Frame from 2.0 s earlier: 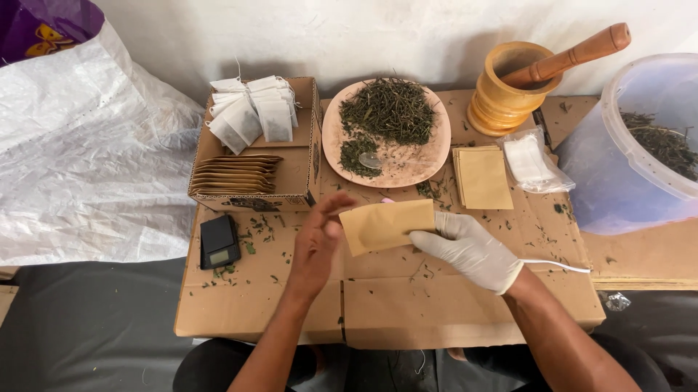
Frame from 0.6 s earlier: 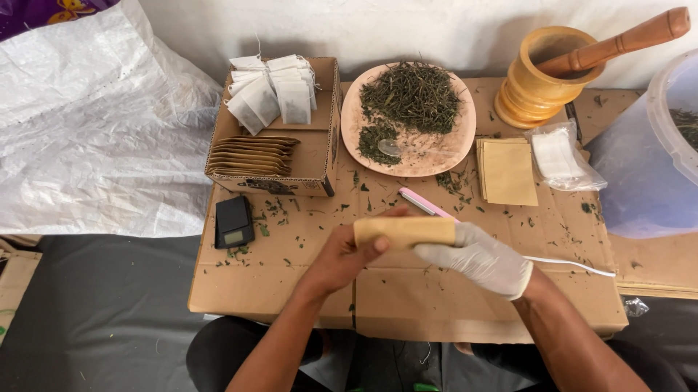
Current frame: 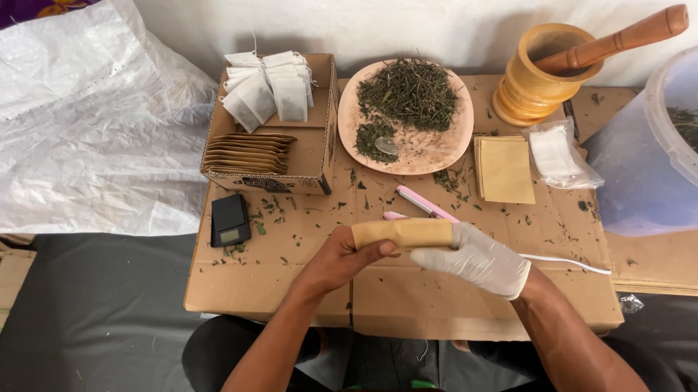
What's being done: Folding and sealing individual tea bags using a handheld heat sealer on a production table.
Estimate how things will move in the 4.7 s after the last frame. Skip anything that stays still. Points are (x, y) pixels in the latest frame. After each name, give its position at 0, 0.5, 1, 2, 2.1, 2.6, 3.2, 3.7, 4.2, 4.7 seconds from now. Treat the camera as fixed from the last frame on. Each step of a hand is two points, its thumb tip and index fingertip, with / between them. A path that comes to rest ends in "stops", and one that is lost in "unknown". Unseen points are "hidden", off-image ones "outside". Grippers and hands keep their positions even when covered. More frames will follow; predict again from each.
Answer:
brown paper sachet: (401, 234) (385, 214) (392, 262) (392, 263) (390, 262) (399, 244) (375, 233) (362, 214) (371, 218) (389, 236)
left hand: (389, 247)/(400, 240) (380, 223)/(384, 216) (395, 241)/(394, 235) (383, 230)/(388, 227) (379, 226)/(387, 225) (397, 246)/(400, 228) (377, 233)/(377, 226) (363, 215)/(364, 204) (366, 225)/(371, 207) (391, 235)/(392, 226)
right hand: (408, 257)/(389, 231) (403, 226)/(418, 186) (400, 246)/(412, 252) (408, 225)/(401, 212) (406, 237)/(404, 219) (424, 220)/(424, 213) (435, 249)/(450, 206) (427, 234)/(437, 203) (429, 247)/(426, 183) (413, 243)/(417, 200)

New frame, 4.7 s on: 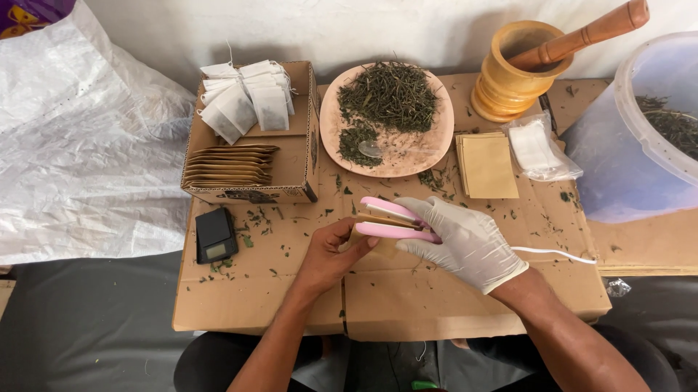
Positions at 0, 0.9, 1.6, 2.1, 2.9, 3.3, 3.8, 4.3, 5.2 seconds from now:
brown paper sachet: (376, 238) (376, 240) (370, 245) (371, 248) (376, 248) (377, 250) stops
pink handheld heat sealer: (404, 221) (386, 217) (337, 241) (353, 237) (379, 224) (385, 222) (370, 228) (370, 225) (364, 225)
left hand: (379, 238)/(379, 228) (377, 238)/(377, 224) (374, 250)/(373, 218) (373, 246)/(373, 216) (380, 241)/(377, 208) (381, 243)/(381, 244) (378, 241)/(378, 249) (376, 239)/(379, 241) (374, 241)/(375, 249)
right hand: (401, 244)/(402, 201) (399, 239)/(397, 206) (397, 243)/(388, 217) (396, 246)/(387, 219) (394, 235)/(387, 210) stops

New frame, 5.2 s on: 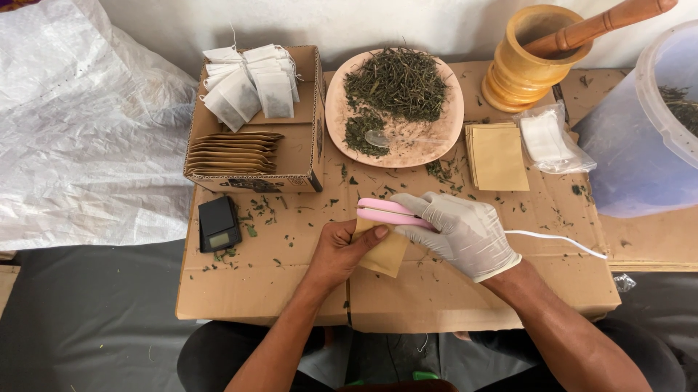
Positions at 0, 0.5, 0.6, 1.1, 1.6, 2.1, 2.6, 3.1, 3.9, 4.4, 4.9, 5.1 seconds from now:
left hand: (380, 232)/(380, 241) (394, 241)/(392, 237) (393, 242)/(392, 237) (388, 243)/(389, 235) (388, 237)/(385, 245) (382, 230)/(378, 248) stops

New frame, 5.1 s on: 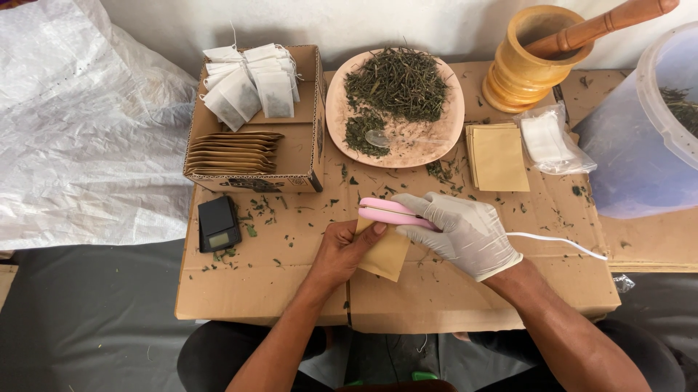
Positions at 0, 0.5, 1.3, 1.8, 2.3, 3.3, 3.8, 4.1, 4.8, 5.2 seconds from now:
brown paper sachet: (382, 248) (383, 249) (383, 248) (384, 246) (383, 247) (383, 246) (386, 237) (386, 238) (382, 232) (343, 205)
pink handheld heat sealer: (402, 216) (402, 215) (403, 217) (405, 214) (404, 213) (406, 213) (410, 210) (409, 210) (420, 202) (434, 207)
left hand: (380, 226)/(376, 245) (380, 227)/(376, 247) (380, 227)/(376, 246) (383, 229)/(380, 241) (395, 234)/(390, 241) (398, 234)/(394, 240) (372, 211)/(377, 234) (373, 213)/(377, 237) (374, 214)/(378, 236) (321, 195)/(334, 205)
right hand: (405, 227)/(400, 197) (405, 227)/(400, 197) (404, 227)/(399, 198) (407, 225)/(404, 194) (407, 226)/(405, 195) (409, 225)/(406, 195) (412, 223)/(409, 192) (410, 224)/(409, 194) (419, 219)/(419, 181) (423, 222)/(421, 189)

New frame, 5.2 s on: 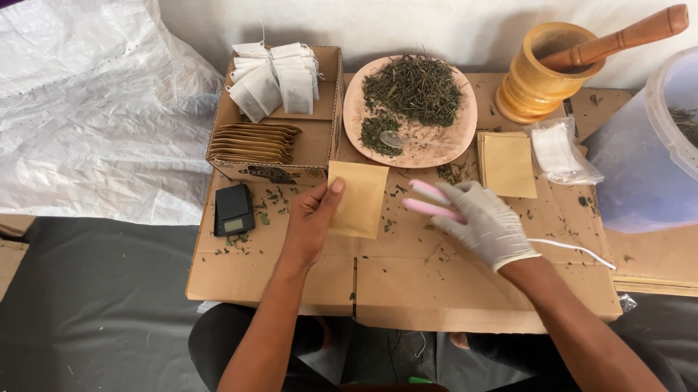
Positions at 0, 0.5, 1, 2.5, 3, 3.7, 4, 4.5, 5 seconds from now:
brown paper sachet: (356, 199) (358, 197) (368, 199) (351, 150) (276, 107) (276, 119) (276, 121) hidden hidden
left hand: (335, 188)/(347, 199) (334, 192)/(344, 189) (350, 187)/(363, 181) (326, 149)/(347, 133) (259, 89)/(260, 96) (257, 112)/(264, 111) (254, 117)/(264, 118) (312, 119)/(299, 121) (296, 126)/(289, 124)
right hand: (432, 220)/(432, 188) (428, 233)/(433, 197) (393, 215)/(398, 203) (454, 190)/(452, 163) (481, 188)/(474, 172) (453, 230)/(460, 194) (449, 231)/(453, 200) (441, 237)/(443, 203) (441, 236)/(444, 203)

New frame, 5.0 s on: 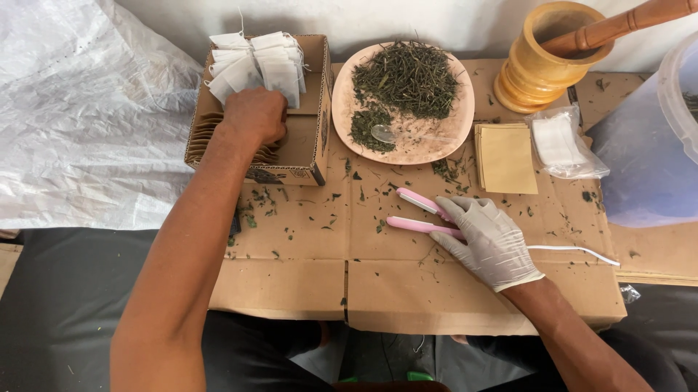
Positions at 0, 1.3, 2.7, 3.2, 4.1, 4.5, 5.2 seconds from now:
white filled tea bag: (282, 84) (282, 84) (283, 78) (273, 74) (423, 218) (419, 232) (430, 213)
left hand: (280, 121)/(274, 120) (269, 86)/(270, 100) (286, 95)/(275, 81) (265, 81)/(265, 81) (377, 198)/(385, 197) (398, 221)/(399, 205) (390, 247)/(373, 267)
right hand: (434, 236)/(436, 201) (431, 240)/(439, 195) (430, 241)/(436, 197) (433, 238)/(438, 196) (433, 198)/(430, 196) (417, 212)/(419, 206) (438, 190)/(437, 187)

